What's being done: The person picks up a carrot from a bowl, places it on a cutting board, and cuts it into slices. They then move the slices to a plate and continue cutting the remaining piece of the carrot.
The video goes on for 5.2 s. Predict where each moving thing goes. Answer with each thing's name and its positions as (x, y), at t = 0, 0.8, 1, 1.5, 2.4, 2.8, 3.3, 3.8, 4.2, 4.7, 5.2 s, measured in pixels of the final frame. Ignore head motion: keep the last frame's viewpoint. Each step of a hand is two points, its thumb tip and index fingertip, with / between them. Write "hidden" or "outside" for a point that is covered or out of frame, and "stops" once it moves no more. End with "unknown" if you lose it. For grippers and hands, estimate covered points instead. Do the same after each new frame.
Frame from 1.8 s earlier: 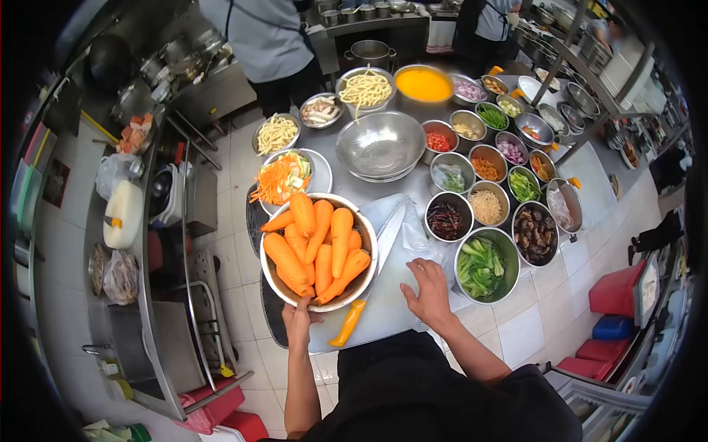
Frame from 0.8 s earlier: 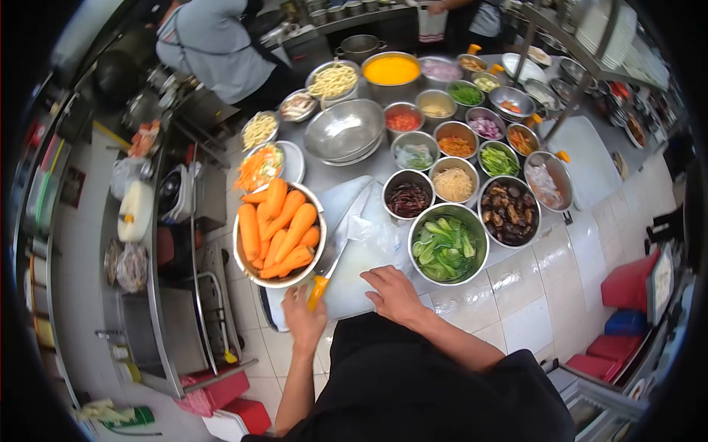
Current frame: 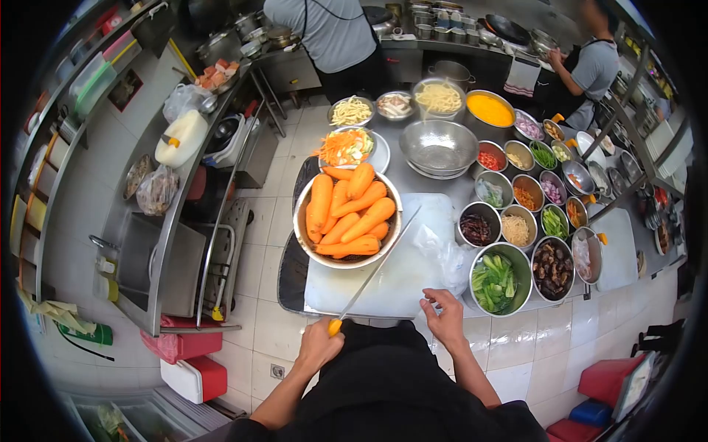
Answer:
metal colander of peeled carrots: (347, 217) (347, 217) (347, 217) (347, 217) (347, 217) (347, 217) (349, 216) (314, 244) (297, 299) (357, 394) (401, 370)
long knife with yellow handle: (372, 276) (253, 277) (253, 281) (259, 270) (261, 280) (258, 276) (248, 271) (237, 258) (230, 271) (263, 328) (299, 273)
large peeled carrot: (321, 200) (325, 201) (332, 207) (363, 277) (396, 285) (402, 289) stops
left hand: (337, 330)/(331, 326) (245, 312)/(246, 332) (229, 301)/(245, 328) (237, 290)/(252, 321) (249, 303)/(267, 331) (246, 297)/(264, 324) (234, 290)/(250, 319) (224, 275)/(234, 302) (218, 291)/(231, 316) (256, 336)/(264, 359) (296, 298)/(298, 315)
right hand: (423, 299)/(424, 289) (313, 201)/(331, 180) (318, 199)/(327, 184) (364, 272)/(356, 241) (377, 294)/(395, 261) (352, 282)/(363, 278) (348, 254)/(349, 255) (322, 287)/(324, 284) (314, 340)/(313, 335) (364, 427)/(366, 417) (395, 396)/(397, 391)

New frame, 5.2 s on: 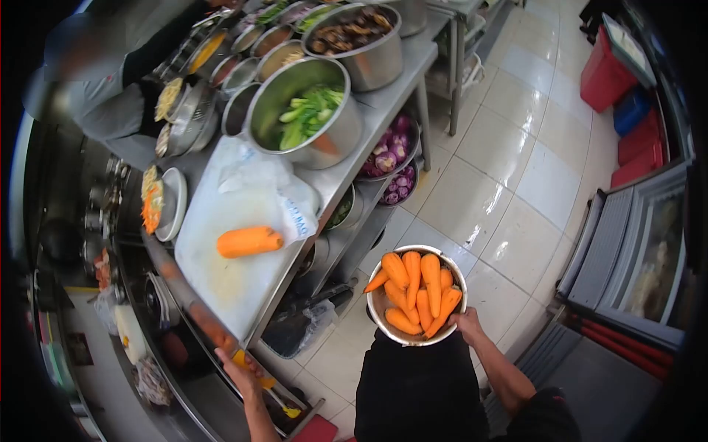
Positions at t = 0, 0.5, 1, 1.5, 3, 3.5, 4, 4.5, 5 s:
metal colander of peeled carrots: (416, 295) (379, 261) (362, 253) hidden hidden hidden hidden hidden hidden
long knife with yellow handle: (210, 326) (186, 304) (180, 304) (222, 285) (207, 322) (215, 302) (200, 325) stops
large peeled carrot: (250, 241) (250, 241) (250, 241) (250, 241) (236, 251) (233, 248) (222, 243) (225, 246) (227, 246)
carrot stem-end piece: hidden hidden hidden hidden hidden (203, 261) (184, 278) (194, 275) (187, 284)
left hand: (213, 348)/(244, 360) (195, 343)/(230, 354) (196, 349)/(232, 359) (225, 327)/(248, 350) (209, 369)/(238, 395) (216, 335)/(246, 358) (208, 353)/(233, 380) (215, 356)/(247, 381) (216, 360)/(246, 385)
right hand: (450, 320)/(447, 313) (399, 276)/(400, 276) (370, 262)/(370, 258) (290, 274)/(292, 256) (229, 266)/(216, 244) (226, 265)/(214, 242) (227, 250)/(223, 220) (232, 257)/(220, 231) (233, 255)/(224, 234)

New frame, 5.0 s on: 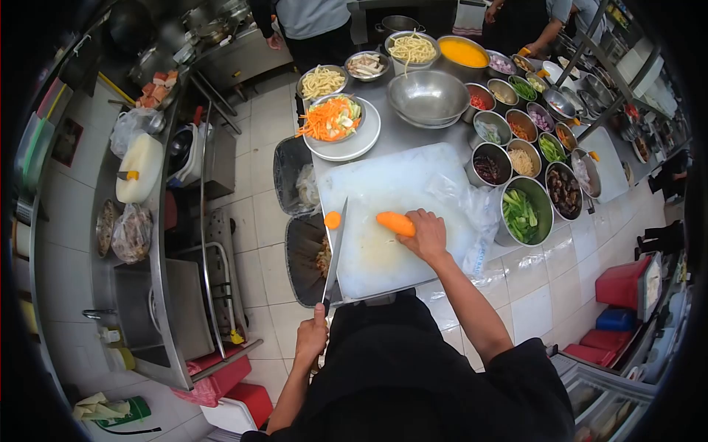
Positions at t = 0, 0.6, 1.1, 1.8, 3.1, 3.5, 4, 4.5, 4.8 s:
long knife with yellow handle: (332, 269) (360, 260) (360, 264) (340, 240) (391, 201) (391, 201) (391, 201) (391, 201) hidden
large peeled carrot: (399, 224) (402, 226) (400, 227) (419, 220) (428, 225) (428, 225) (428, 225) (428, 225) hidden
left hand: (317, 301)/(326, 333) (340, 298)/(336, 324) (339, 299)/(332, 326) (327, 281)/(317, 302) (571, 241)/(563, 238) (598, 242)/(590, 247) (621, 197)/(616, 201) (585, 121)/(575, 124) (565, 109)/(558, 113)
right hand: (401, 235)/(408, 216) (400, 236)/(407, 216) (400, 237)/(407, 217) (410, 229)/(427, 205) (623, 293)/(607, 301) unknown

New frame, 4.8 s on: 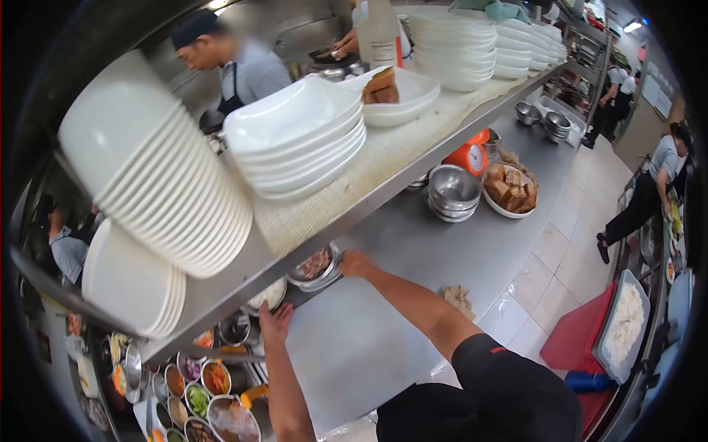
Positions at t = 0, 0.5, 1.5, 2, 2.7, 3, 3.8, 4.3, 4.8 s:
metal bowl of white rice: (267, 296) (279, 307) (515, 188) (526, 118) hidden hidden (513, 101) stops
stacked metal bowls with chopped meat: (315, 266) (336, 270) (532, 142) (521, 104) hidden hidden (523, 92) stops
left hand: (262, 298)/(271, 298) (270, 313)/(276, 311) (500, 206)/(493, 213) (519, 133)/(517, 138) (491, 121)/(489, 126) (532, 122)/(529, 129) (595, 269)/(595, 270) (596, 285)/(589, 291) (585, 286)/(578, 297)
right hand: (341, 259)/(344, 254) (364, 253)/(365, 255) (547, 149)/(546, 157) (527, 100)/(525, 103) (511, 111)/(509, 110) (524, 105)/(520, 102) (633, 108)/(647, 135) (645, 120)/(657, 146) (623, 118)/(640, 140)

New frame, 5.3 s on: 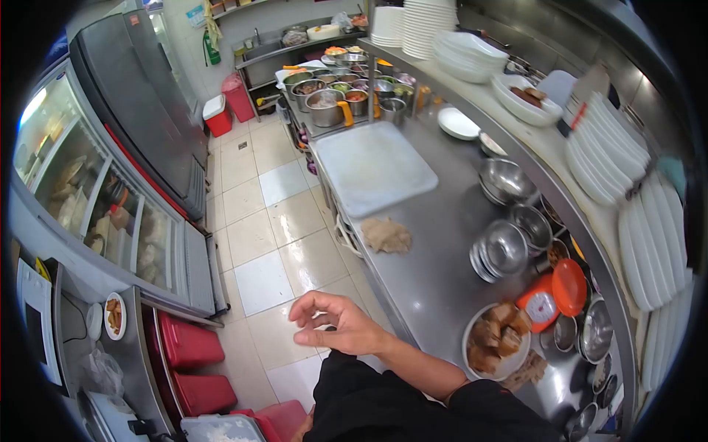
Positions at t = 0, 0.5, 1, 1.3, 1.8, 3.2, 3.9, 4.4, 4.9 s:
long knife with yellow handle: hidden (303, 66) (303, 66) (303, 66) (303, 66) (306, 67) (318, 77) (322, 78) (326, 79)
left hand: (315, 402)/(321, 406) (258, 265)/(265, 274) (280, 254)/(274, 260) (265, 230)/(264, 244) (251, 180)/(250, 188) (288, 72)/(293, 67) (305, 74)/(300, 76) unknown
right hand: (304, 338)/(298, 324) (341, 319)/(352, 316) (304, 209)/(312, 209) (286, 156)/(291, 158) (273, 145)/(278, 146) (287, 61)/(289, 58) (278, 67)/(281, 66) unknown

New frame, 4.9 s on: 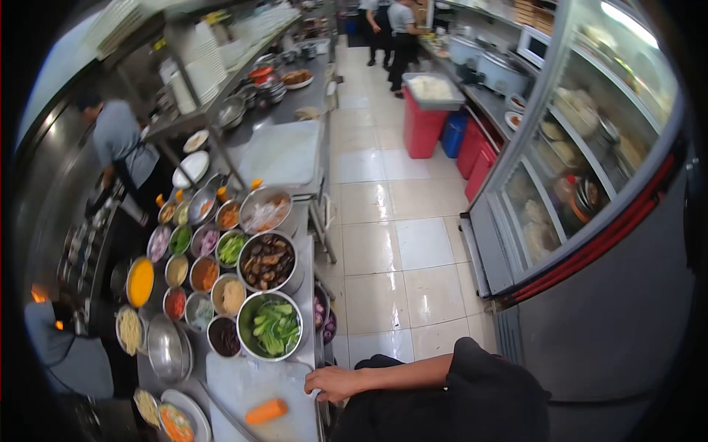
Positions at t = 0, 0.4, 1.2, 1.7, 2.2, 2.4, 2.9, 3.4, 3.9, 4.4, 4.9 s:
long knife with yellow handle: (230, 415) outside outside outside outside outside outside outside outside outside outside
large peeled carrot: (267, 412) (267, 412) (265, 410) (278, 421) (273, 423) (276, 421) (273, 425) stops
left hand: (263, 437)/outside outside outside outside outside outside outside outside outside outside outside
right hand: (322, 396)/(310, 389) (299, 401)/(284, 392) (285, 412)/(257, 399) (265, 422)/(258, 408) (256, 426)/(250, 406) (255, 416)/(251, 403) (250, 423)/(249, 412) stops

